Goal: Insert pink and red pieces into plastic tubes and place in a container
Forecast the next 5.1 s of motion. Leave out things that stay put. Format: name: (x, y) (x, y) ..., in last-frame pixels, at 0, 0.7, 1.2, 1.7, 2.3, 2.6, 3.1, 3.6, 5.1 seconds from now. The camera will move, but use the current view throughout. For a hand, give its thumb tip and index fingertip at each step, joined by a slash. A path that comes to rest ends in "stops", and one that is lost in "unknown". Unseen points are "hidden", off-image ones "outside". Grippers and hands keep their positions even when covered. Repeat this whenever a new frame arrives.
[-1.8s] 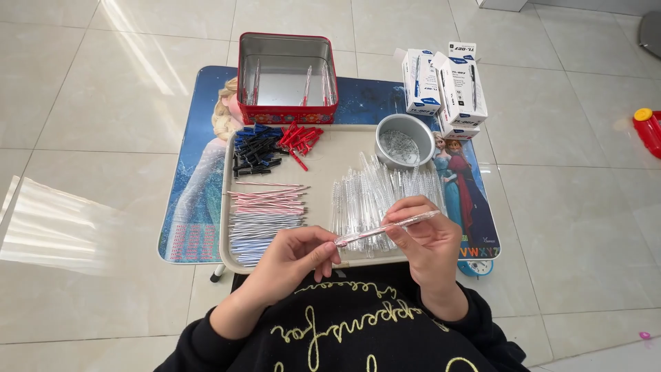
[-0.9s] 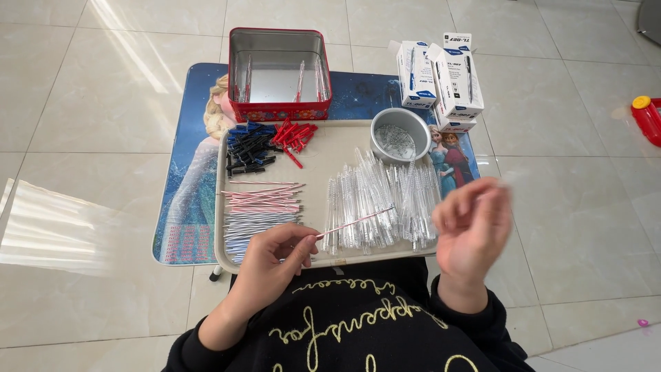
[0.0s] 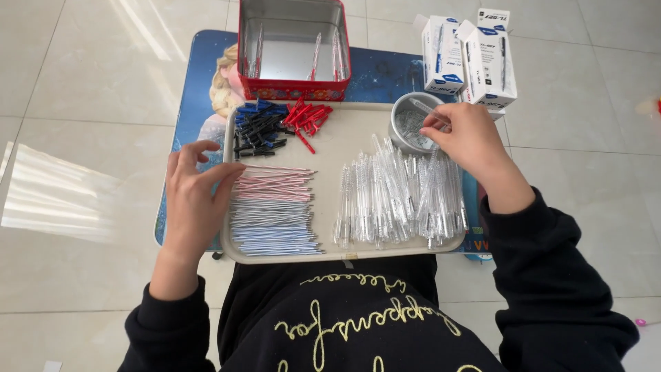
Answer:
clear plastic pen barrel: (316, 54) (316, 54) (316, 54) (347, 108) (396, 193) (397, 189) (396, 200) stops
red pen clip cap: (312, 74) (312, 74) (312, 74) (331, 123) (361, 199) (346, 195) (346, 200) (349, 206) (355, 204)
left hand: (235, 167)/(240, 167) (241, 178)/(239, 165) (292, 108)/(295, 96) (307, 71)/(303, 65) (355, 203)/(368, 195) (331, 204)/(337, 193) (327, 203)/(327, 200) (324, 206)/(332, 204) (329, 203)/(337, 205)
right hand: (428, 131)/(427, 126) (373, 179)/(393, 202) (386, 176)/(414, 177) (404, 177)/(423, 181) (374, 196)/(365, 183) (388, 189)/(376, 185) (357, 210)/(353, 193) (372, 206)/(359, 196) (371, 203)/(358, 193)

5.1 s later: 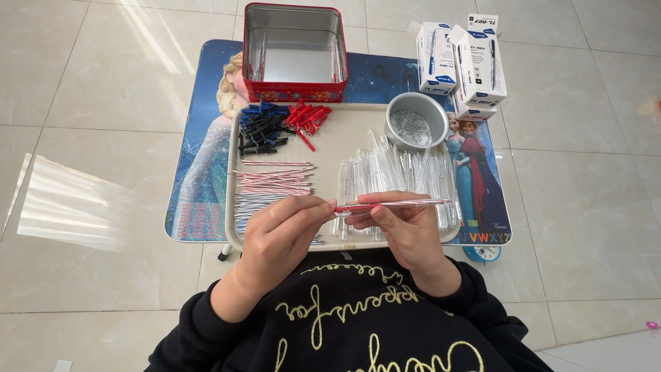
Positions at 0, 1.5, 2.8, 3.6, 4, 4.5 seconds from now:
clear plastic pen barrel: (399, 205) (401, 189) (418, 182) (443, 159) (399, 181) (359, 201)
red pen clip cap: (353, 209) (326, 194) hidden hidden hidden hidden
pink striped ink refill: (403, 205) (403, 188) (411, 184) (276, 169) (277, 149) (277, 149)
left hand: (328, 209)/(336, 210) (309, 200)/(311, 198) (356, 173)/(358, 197) (267, 167)/(263, 168) (266, 169)/(256, 164) (270, 173)/(265, 170)
right hand: (371, 209)/(357, 198) (391, 186)/(376, 187) (384, 184)/(376, 190) (441, 160)/(428, 169) (383, 188)/(401, 223) (368, 192)/(367, 186)

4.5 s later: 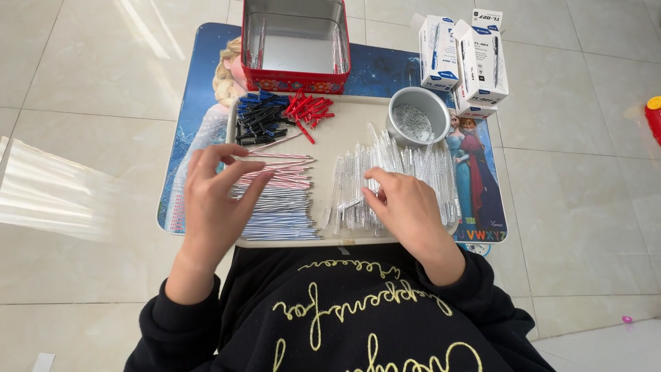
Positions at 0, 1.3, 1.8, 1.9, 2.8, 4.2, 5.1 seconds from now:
clear plastic pen barrel: (261, 43) (295, 0) (417, 196) (414, 200) (418, 209) (420, 177) (427, 182)
red pen clip cap: hidden hidden (354, 194) (352, 195) (361, 214) (328, 151) hidden
pink striped ink refill: hidden outside (411, 196) (410, 199) (414, 208) (413, 175) (409, 185)
left hand: (269, 171)/(263, 168) (282, 32)/(278, 24) (364, 199)/(367, 191) (365, 203)/(369, 193) (347, 213)/(353, 214) (308, 164)/(303, 175) (352, 212)/(355, 196)
right hand: (367, 192)/(367, 186) (376, 191)/(374, 188) (376, 194)/(367, 179) (374, 199)/(367, 186) (386, 212)/(377, 206) (417, 173)/(409, 173) (401, 185)/(399, 183)

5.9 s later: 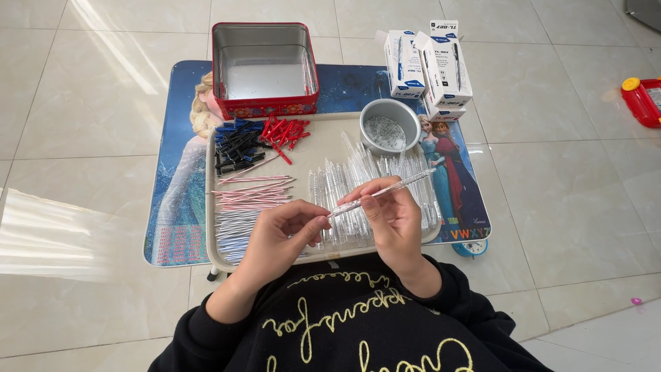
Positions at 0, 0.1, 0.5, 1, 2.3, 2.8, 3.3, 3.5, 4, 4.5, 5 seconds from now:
clear plastic pen barrel: (384, 191) (384, 192) (423, 171) hidden hidden hidden hidden hidden hidden hidden hidden
pink striped ink refill: (372, 196) (371, 198) (271, 197) (255, 186) hidden hidden hidden hidden hidden hidden hidden
clear plastic pen barrel: (307, 73) (307, 73) (307, 73) (307, 73) (307, 73) (288, 62) (271, 51) (287, 81) (360, 197) (358, 202) (356, 208)
red pen clip cap: (309, 91) (309, 91) (309, 91) (309, 91) (309, 91) hidden hidden hidden (322, 210) (319, 212) (319, 216)
pink striped ink refill: hidden hidden hidden hidden hidden hidden (272, 49) (290, 77) (367, 196) (366, 200) (364, 207)
left hand: (325, 222)/(329, 214) (325, 222)/(329, 215) (260, 199)/(263, 192) (232, 193)/(229, 189) (281, 75)/(271, 84) (276, 84)/(277, 79) (261, 73)/(251, 68) (292, 88)/(294, 87) (304, 222)/(307, 213) (301, 215)/(303, 216) (299, 217)/(298, 224)
right hand: (364, 194)/(364, 197) (364, 194)/(364, 197) (409, 171)/(406, 167) (331, 216)/(337, 178) (331, 210)/(336, 183) (339, 206)/(341, 183) (339, 206)/(339, 190) (344, 200)/(342, 177) (348, 198)/(336, 200) (345, 204)/(334, 203) (344, 210)/(334, 205)

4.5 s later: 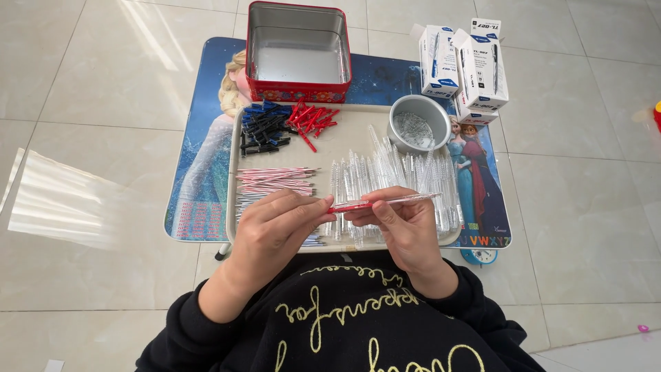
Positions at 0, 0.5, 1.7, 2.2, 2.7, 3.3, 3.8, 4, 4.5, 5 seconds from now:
clear plastic pen barrel: (393, 202) (390, 208) (400, 194) (439, 178) (413, 175) (390, 172) (370, 174) hidden hidden hidden
pink striped ink refill: (397, 200) (393, 207) (393, 196) (351, 195) (350, 201) (273, 161) (282, 173) (287, 169) hidden hidden
left hand: (330, 209)/(333, 209) (327, 210)/(324, 217) (334, 188)/(357, 225) (311, 205)/(325, 221) (314, 212)/(328, 220) (249, 162)/(252, 161) (260, 177)/(266, 174) (264, 174)/(264, 166) (261, 58)/(257, 33) (268, 49)/(249, 31)
right hand: (373, 202)/(361, 199) (373, 208)/(362, 202) (370, 197)/(368, 204) (430, 172)/(412, 177) (368, 195)/(363, 193) (405, 169)/(405, 186) (369, 176)/(369, 172) (360, 179)/(372, 154) (356, 172)/(375, 150) (365, 174)/(377, 159)

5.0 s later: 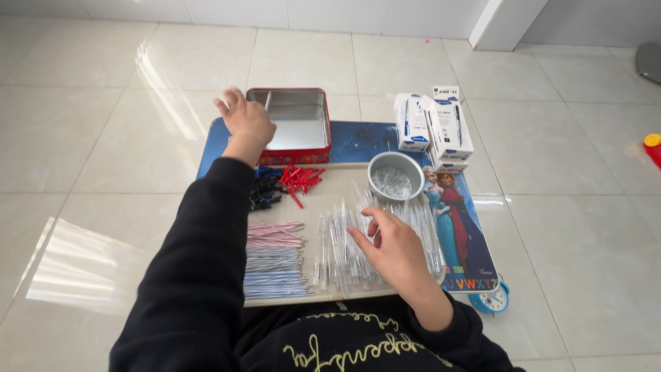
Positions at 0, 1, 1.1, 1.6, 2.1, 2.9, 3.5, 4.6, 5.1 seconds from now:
clear plastic pen barrel: (268, 102) (377, 237) (378, 238) (372, 243) (391, 222) (392, 224) (375, 233) (389, 228) (423, 219)
red pen clip cap: hidden (337, 249) (334, 249) (330, 247) (275, 219) (293, 172) hidden hidden hidden
pink striped ink refill: hidden (380, 236) (381, 237) (376, 242) (391, 222) (391, 224) (367, 234) (360, 236) (346, 237)
left hand: (266, 124)/(251, 112) (316, 254)/(320, 250) (315, 254)/(317, 248) (312, 244)/(311, 251) (253, 218)/(258, 222) (290, 176)/(292, 174) (319, 249)/(330, 246) (319, 249)/(332, 253) (312, 248)/(325, 252)
right hand: (351, 230)/(362, 215) (367, 239)/(354, 239) (366, 241)/(353, 241) (358, 244)/(347, 241) (391, 219)/(375, 220) (389, 220)/(375, 222) (352, 234)/(347, 234) (366, 226)/(362, 232) (409, 206)/(397, 217)

